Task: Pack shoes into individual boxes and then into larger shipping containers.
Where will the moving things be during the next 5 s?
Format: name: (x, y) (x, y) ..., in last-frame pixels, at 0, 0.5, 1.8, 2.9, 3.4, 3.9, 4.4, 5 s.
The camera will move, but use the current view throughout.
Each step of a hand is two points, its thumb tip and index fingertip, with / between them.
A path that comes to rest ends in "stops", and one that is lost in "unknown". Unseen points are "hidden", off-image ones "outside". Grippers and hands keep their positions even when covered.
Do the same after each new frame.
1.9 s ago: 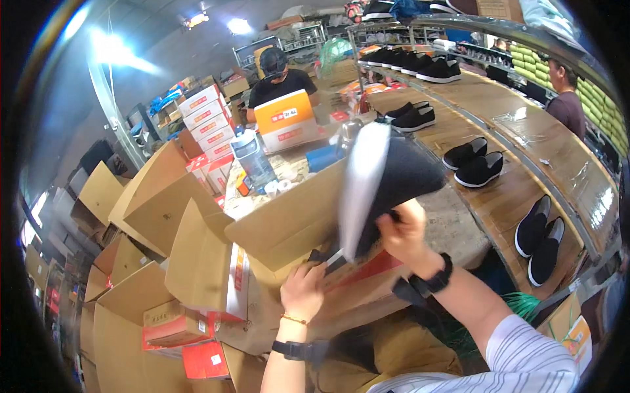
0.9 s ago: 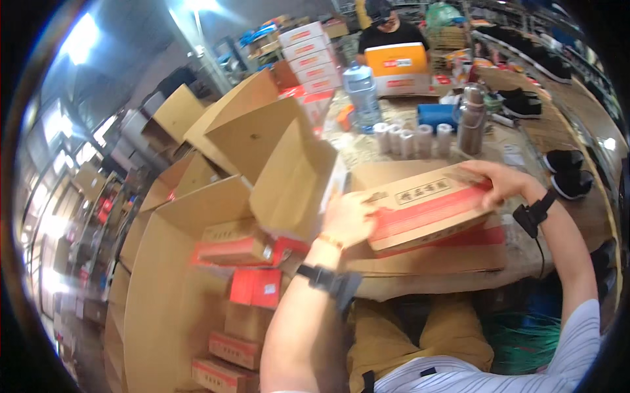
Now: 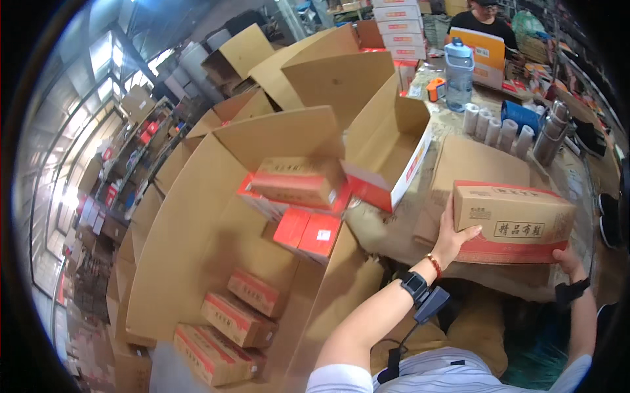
brown shoebox with red stripe: (512, 224) (338, 270) (221, 322) hidden hidden hidden hidden hidden
brown shoebox with red stripe: (474, 172) (474, 172) (474, 172) (474, 172) (474, 172) (511, 212) (503, 200) (530, 190)
left hand: (479, 225)/(454, 187) (274, 329)/(280, 305) (240, 329)/(222, 331) (522, 287)/(521, 303) (533, 315)/(533, 315) (423, 233)/(406, 208) (414, 220)/(403, 206) (466, 144)/(466, 137)
right hand: (559, 249)/(551, 224) (510, 202)/(508, 176) (489, 216)/(486, 206) (494, 231)/(494, 226) (515, 218)/(515, 212) (517, 280)/(541, 255) (534, 266)/(554, 236) (535, 195)/(533, 183)

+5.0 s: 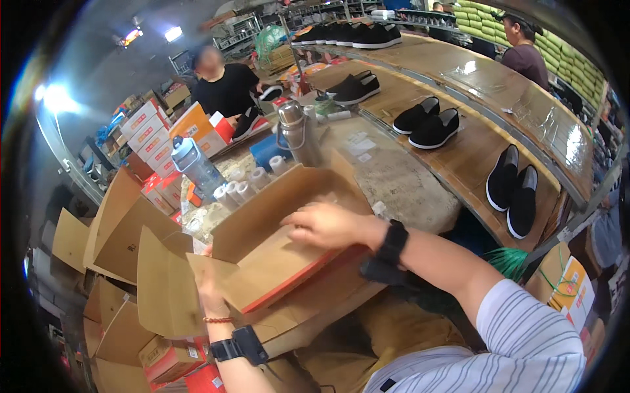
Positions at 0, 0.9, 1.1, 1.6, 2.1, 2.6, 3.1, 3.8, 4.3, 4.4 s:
brown shoebox with red stripe: (281, 244) (302, 254) (296, 251) (299, 244) (258, 236) (246, 256) (246, 256) (271, 259) (281, 292) (278, 291)
black cloth shoe: (502, 178) (502, 178) (502, 178) (500, 178) (433, 187) (402, 200) (376, 214) (297, 261) hidden hidden
black cloth shoe: (523, 202) (523, 202) (523, 202) (517, 201) (444, 251) (295, 229) (321, 256) (324, 281) hidden hidden
left hand: (207, 261)/(212, 244) (256, 275)/(232, 258) (221, 264)/(209, 251) (273, 274)/(250, 255) (272, 286)/(257, 269) (283, 271)/(257, 249) (298, 298)/(299, 280) (270, 293)/(223, 278) (296, 312)/(278, 269) (301, 310)/(283, 263)
right hand: (293, 238)/(288, 225) (325, 221)/(325, 187) (332, 193)/(330, 175) (500, 180)/(510, 176) (442, 167)/(417, 172) (405, 205)/(381, 206) (372, 218)/(352, 214) (341, 225)/(342, 204) (363, 260)/(321, 241) (360, 266)/(315, 239)

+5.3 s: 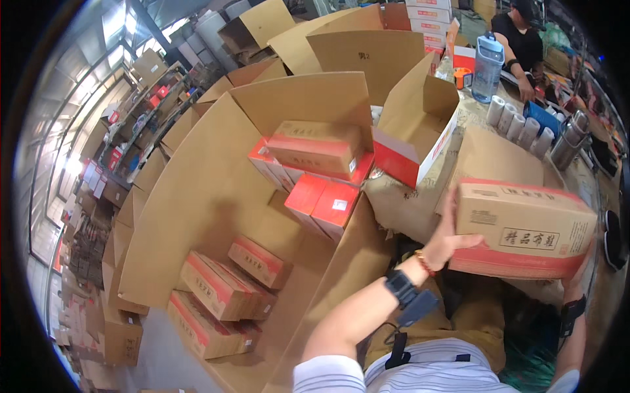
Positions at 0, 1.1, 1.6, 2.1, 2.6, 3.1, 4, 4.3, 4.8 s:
brown shoebox with red stripe: (522, 231) (193, 280) (272, 258) stops
brown shoebox with red stripe: (492, 162) (492, 162) (492, 162) (496, 204) (485, 185) (504, 170) (505, 190) (515, 182) (512, 185)
left hand: (480, 238)/(460, 185) (190, 294)/(207, 293) (323, 250)/(297, 232) (458, 223)/(444, 198) (448, 205)/(441, 180) (474, 129)/(475, 128) (497, 170)/(501, 142) (512, 149)/(507, 126) (508, 180)/(511, 156)
right hand: (578, 248)/(572, 234) (525, 215)/(523, 204) (522, 216)/(522, 205) (532, 278)/(550, 263) (546, 266)/(564, 249) (586, 219)/(596, 200) (561, 202)/(574, 178) (585, 197)/(586, 188) unknown

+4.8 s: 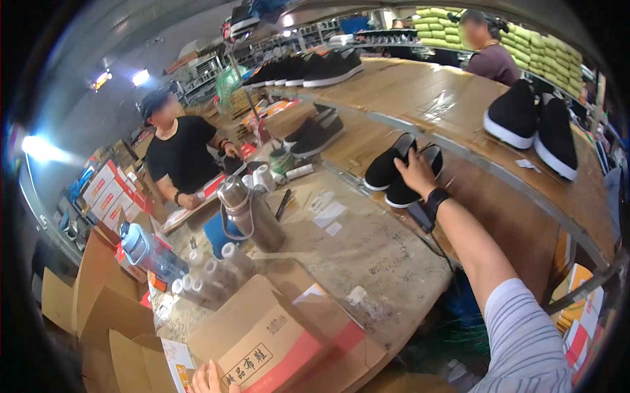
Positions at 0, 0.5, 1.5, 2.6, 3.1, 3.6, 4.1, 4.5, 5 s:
brown shoebox with red stripe: (256, 344) (258, 349) outside (257, 364) (252, 366) outside hidden outside hidden
black cloth shoe: (388, 163) (384, 172) (371, 326) hidden hidden hidden hidden hidden hidden
black cloth shoe: (413, 181) (410, 192) (234, 346) hidden hidden hidden hidden hidden hidden
left hand: (233, 385)/(211, 364) (236, 384)/(211, 366) outside/(205, 391) outside/(216, 390) outside/(226, 360) outside unknown
right hand: (391, 165)/(406, 151) (393, 171)/(396, 173) (354, 358)/(330, 357) (293, 273)/(288, 258) (301, 355)/(253, 323) (334, 336)/(313, 317) outside/(251, 381) (278, 387)/(264, 375) (270, 379)/(258, 367)

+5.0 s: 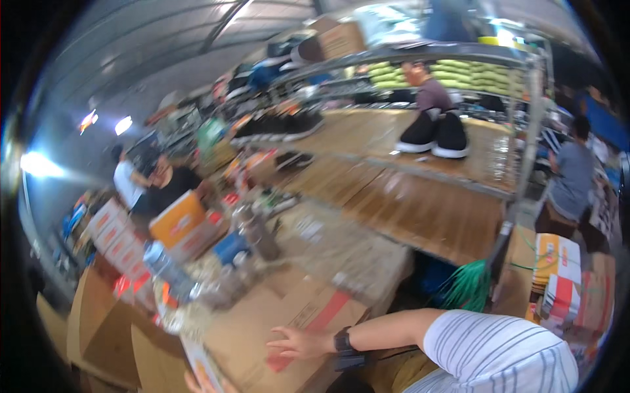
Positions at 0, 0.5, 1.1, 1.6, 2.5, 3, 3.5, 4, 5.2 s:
orange and white shoebox: (172, 362) (173, 352) (265, 309) (258, 314) (262, 318) (263, 322) (287, 337) (286, 344) hidden
black shoe with thick white sole: (418, 133) (419, 135) (345, 228) (358, 275) (270, 332) (270, 332) hidden hidden hidden
black shoe with thick white sole: (450, 136) (459, 126) (369, 266) (277, 307) (295, 347) (295, 347) hidden hidden hidden
left hand: (224, 377)/(197, 366) outside (283, 341)/(274, 326) (270, 341)/(254, 327) (234, 369)/(210, 356) (255, 357)/(212, 355) (297, 373)/(264, 339) (307, 361)/(272, 334) unknown
right hand: (282, 348)/(272, 338) (413, 105)/(424, 99) (355, 207)/(361, 215) (347, 273)/(329, 274) (283, 309)/(277, 301) (304, 289)/(302, 272) (340, 318)/(290, 310) (323, 320)/(298, 301) (287, 369)/(266, 362)

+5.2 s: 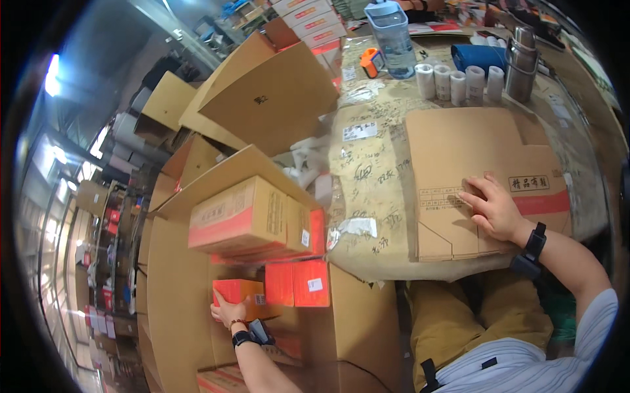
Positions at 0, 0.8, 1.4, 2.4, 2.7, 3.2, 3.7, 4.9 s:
brown shoebox with red stripe: (482, 182) (482, 182) (486, 178) (504, 163) (513, 156) (510, 157) (514, 188) (546, 123)
orange and white shoebox: (239, 298) (255, 286) stops
left hand: (247, 298)/(212, 286) (337, 276)/(322, 257) (437, 247)/(408, 228) (441, 233)/(411, 209) (459, 156)/(425, 121) (474, 174)/(442, 121) (494, 192)/(479, 161) (548, 182)/(550, 176)
right hand: (476, 219)/(465, 195) (466, 214)/(461, 193) (540, 239)/(561, 204) (583, 213)/(593, 177) (596, 191)/(607, 160) (590, 123)/(591, 113) (560, 163)/(567, 138) (579, 187)/(595, 168)

